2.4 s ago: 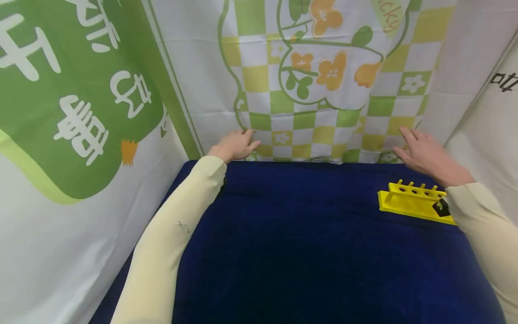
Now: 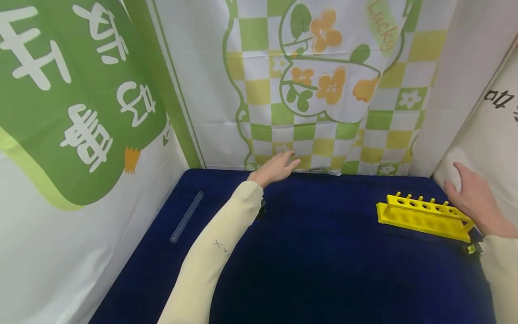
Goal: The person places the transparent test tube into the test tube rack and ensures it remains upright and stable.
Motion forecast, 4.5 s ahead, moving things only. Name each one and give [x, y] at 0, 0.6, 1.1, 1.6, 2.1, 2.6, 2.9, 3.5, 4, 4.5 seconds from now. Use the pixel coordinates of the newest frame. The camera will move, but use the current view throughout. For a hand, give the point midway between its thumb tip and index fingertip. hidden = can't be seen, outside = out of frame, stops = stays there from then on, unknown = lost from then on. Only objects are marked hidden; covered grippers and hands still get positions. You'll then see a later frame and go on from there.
left hand: [290, 157] [300, 163] [311, 168] [322, 170] [328, 174] [336, 179] [338, 181] [347, 188] [356, 190] [360, 190]
right hand: [440, 171] [450, 180] [467, 186] [477, 197] [481, 202] [477, 205] [473, 208] stops

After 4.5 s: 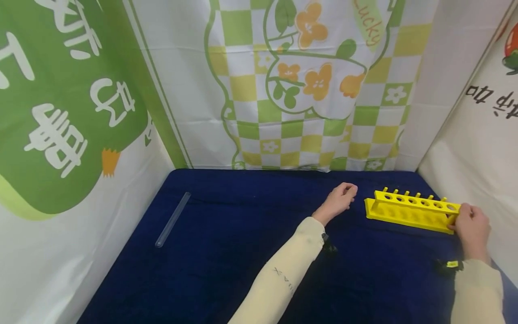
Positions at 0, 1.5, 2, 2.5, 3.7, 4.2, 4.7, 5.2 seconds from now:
yellow test tube rack: [412, 211] [412, 211] [410, 209] [411, 209] [406, 210] [403, 211] stops
left hand: [348, 187] [364, 195] [361, 196] [364, 198] [361, 202] [358, 203] stops
right hand: [454, 205] [443, 209] [442, 211] [438, 211] [431, 210] [427, 209] stops

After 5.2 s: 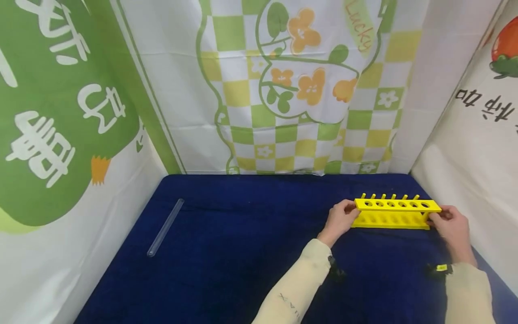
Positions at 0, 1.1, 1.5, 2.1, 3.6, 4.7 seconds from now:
yellow test tube rack: [394, 212] [382, 210] [380, 210] [379, 210] [368, 208] [359, 207]
left hand: [350, 207] [340, 205] [337, 205] [337, 205] [326, 202] [317, 204]
right hand: [418, 211] [407, 206] [404, 205] [403, 204] [393, 203] [383, 202]

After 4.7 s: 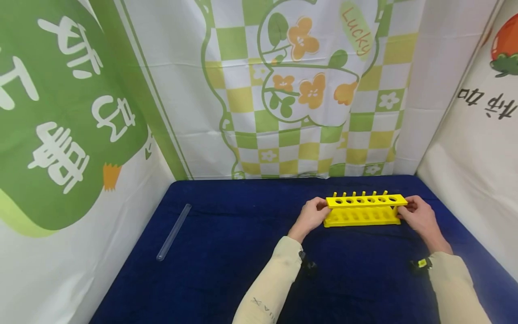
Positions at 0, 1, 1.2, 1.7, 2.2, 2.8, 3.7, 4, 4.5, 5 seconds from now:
yellow test tube rack: [364, 209] [357, 209] [356, 209] [353, 209] [351, 209] [346, 209] [338, 209] [336, 209] [331, 209] [323, 208]
left hand: [322, 206] [315, 204] [314, 205] [311, 205] [309, 205] [304, 205] [297, 204] [294, 204] [290, 205] [282, 204]
right hand: [388, 203] [382, 203] [381, 203] [377, 203] [374, 203] [371, 204] [362, 204] [360, 205] [356, 206] [347, 204]

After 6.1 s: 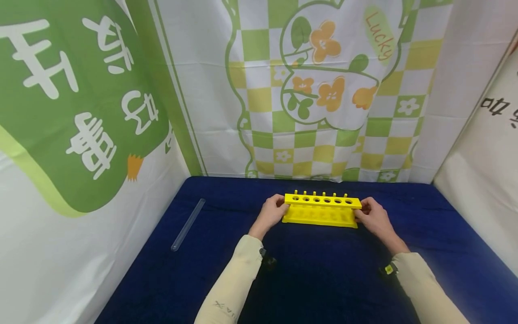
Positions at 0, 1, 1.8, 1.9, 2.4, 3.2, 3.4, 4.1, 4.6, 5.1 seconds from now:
yellow test tube rack: [321, 209] [311, 207] stops
left hand: [281, 201] [271, 200] [271, 200] [270, 201] [270, 203] [256, 201] [251, 199] [230, 195] [210, 195] [198, 196]
right hand: [348, 208] [337, 205] stops

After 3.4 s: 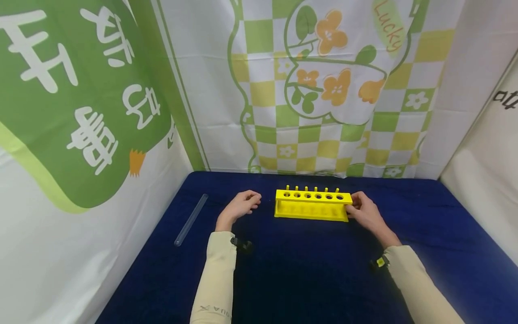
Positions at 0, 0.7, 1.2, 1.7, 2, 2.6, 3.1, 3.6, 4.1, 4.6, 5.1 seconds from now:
transparent test tube: [191, 220] [191, 220] [191, 220] [191, 220] [191, 220] [191, 220] [191, 220] [191, 220] [193, 217] [194, 217] [198, 209]
left hand: [254, 196] [232, 191] [213, 191] [201, 192] [192, 193] [185, 198] [184, 203] [187, 208] [191, 210] [193, 213] [197, 206]

